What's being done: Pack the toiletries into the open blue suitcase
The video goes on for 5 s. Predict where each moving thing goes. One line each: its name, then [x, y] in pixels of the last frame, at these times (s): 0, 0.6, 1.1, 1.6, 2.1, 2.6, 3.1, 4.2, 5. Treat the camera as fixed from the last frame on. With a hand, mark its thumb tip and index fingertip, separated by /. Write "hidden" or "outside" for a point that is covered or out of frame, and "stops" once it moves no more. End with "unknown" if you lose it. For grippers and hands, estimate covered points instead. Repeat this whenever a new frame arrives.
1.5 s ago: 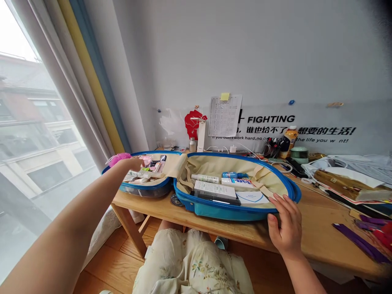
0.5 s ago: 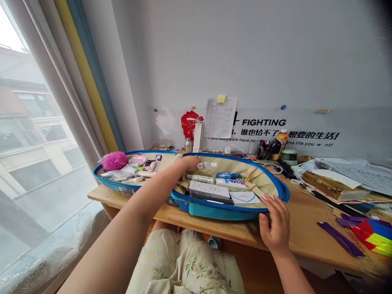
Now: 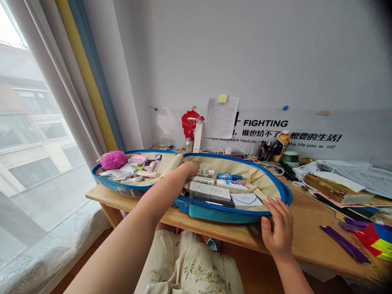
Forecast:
beige cosmetic stick: [146, 174] [146, 174] [146, 174] [150, 173] [152, 163] [205, 162] [206, 170] stops
small cream bottle: [136, 179] [136, 179] [136, 179] [136, 179] [136, 179] [136, 179] [136, 179] [138, 177] [147, 172]
left hand: [195, 176]/[198, 173] [199, 178]/[198, 175] [199, 161]/[199, 162] [144, 178]/[149, 172] [149, 165]/[150, 162] [199, 164]/[201, 159] [202, 172]/[202, 167] [146, 182]/[150, 177] [157, 176]/[156, 170]

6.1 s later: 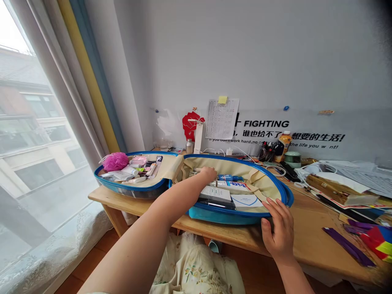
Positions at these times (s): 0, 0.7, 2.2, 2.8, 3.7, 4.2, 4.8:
small white bottle: [132, 171] [132, 171] [132, 171] [126, 171] [192, 161] [200, 179] [196, 180]

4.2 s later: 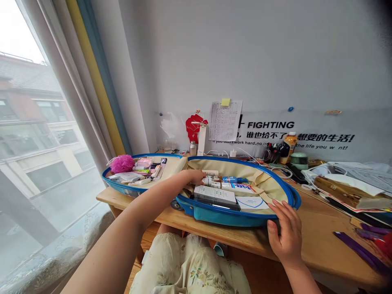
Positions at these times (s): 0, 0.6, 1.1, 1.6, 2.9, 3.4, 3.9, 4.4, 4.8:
dark lip gloss tube: hidden [140, 171] [143, 171] [147, 165] [206, 177] [206, 177] [206, 177] hidden hidden
slim pink tube: hidden hidden hidden hidden [143, 171] [147, 167] [159, 149] [212, 173] [210, 174]
left hand: [203, 185]/[205, 179] [177, 154]/[181, 154] [145, 174]/[144, 169] [146, 165]/[147, 163] [197, 156]/[201, 153] [151, 172]/[149, 168] [160, 151]/[162, 150] [210, 172]/[218, 169] [210, 173]/[214, 171]

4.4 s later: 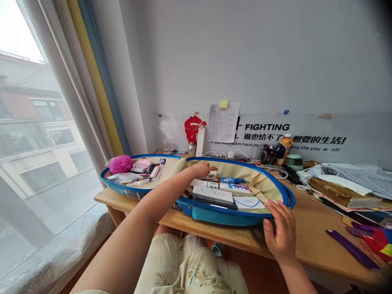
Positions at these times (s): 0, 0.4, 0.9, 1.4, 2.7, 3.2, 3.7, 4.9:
slim green tube: hidden hidden hidden [145, 172] [197, 176] stops
small pink and white box: [142, 163] [142, 163] [142, 163] [142, 163] [142, 163] [150, 162] [158, 160] [202, 173]
left hand: [209, 173]/[216, 169] [209, 174]/[213, 172] [161, 163]/[159, 161] [148, 175]/[147, 172] [209, 177]/[212, 174] unknown

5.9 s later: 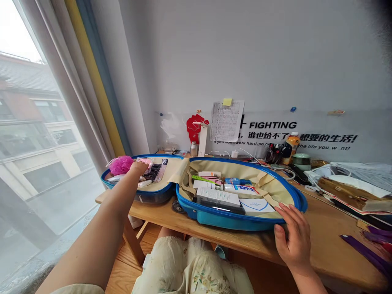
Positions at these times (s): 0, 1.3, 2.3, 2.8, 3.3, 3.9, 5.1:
small pale packet: [145, 169] [237, 182] [229, 186] [229, 186] [229, 186] hidden hidden
white tube: [133, 177] [133, 177] [133, 177] hidden hidden [236, 171] [248, 195]
left hand: [149, 171]/[148, 167] [240, 189]/[240, 181] [174, 157]/[174, 155] unknown

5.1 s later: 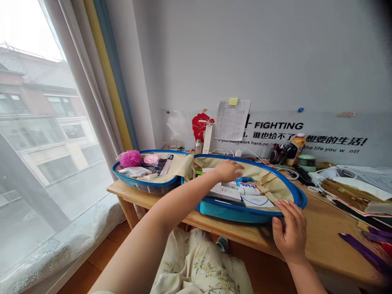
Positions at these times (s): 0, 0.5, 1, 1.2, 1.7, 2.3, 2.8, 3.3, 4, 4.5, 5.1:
round pink sponge: [151, 158] [151, 158] [162, 146] [186, 135] [214, 173] [246, 192] [250, 198] [256, 199] [260, 198] stops
small white cosmetic stick: [151, 176] [151, 176] [151, 176] [151, 176] [151, 176] [151, 176] [151, 176] [151, 176] [153, 173] [154, 170] [236, 171]
left hand: [240, 174]/[242, 168] [167, 162]/[164, 158] [171, 154]/[168, 149] [187, 145]/[188, 138] [209, 180]/[215, 177] [229, 193]/[251, 201] [242, 194]/[249, 199] [253, 199]/[254, 206] [179, 163]/[174, 161] [163, 169]/[160, 166] [236, 172]/[234, 173]

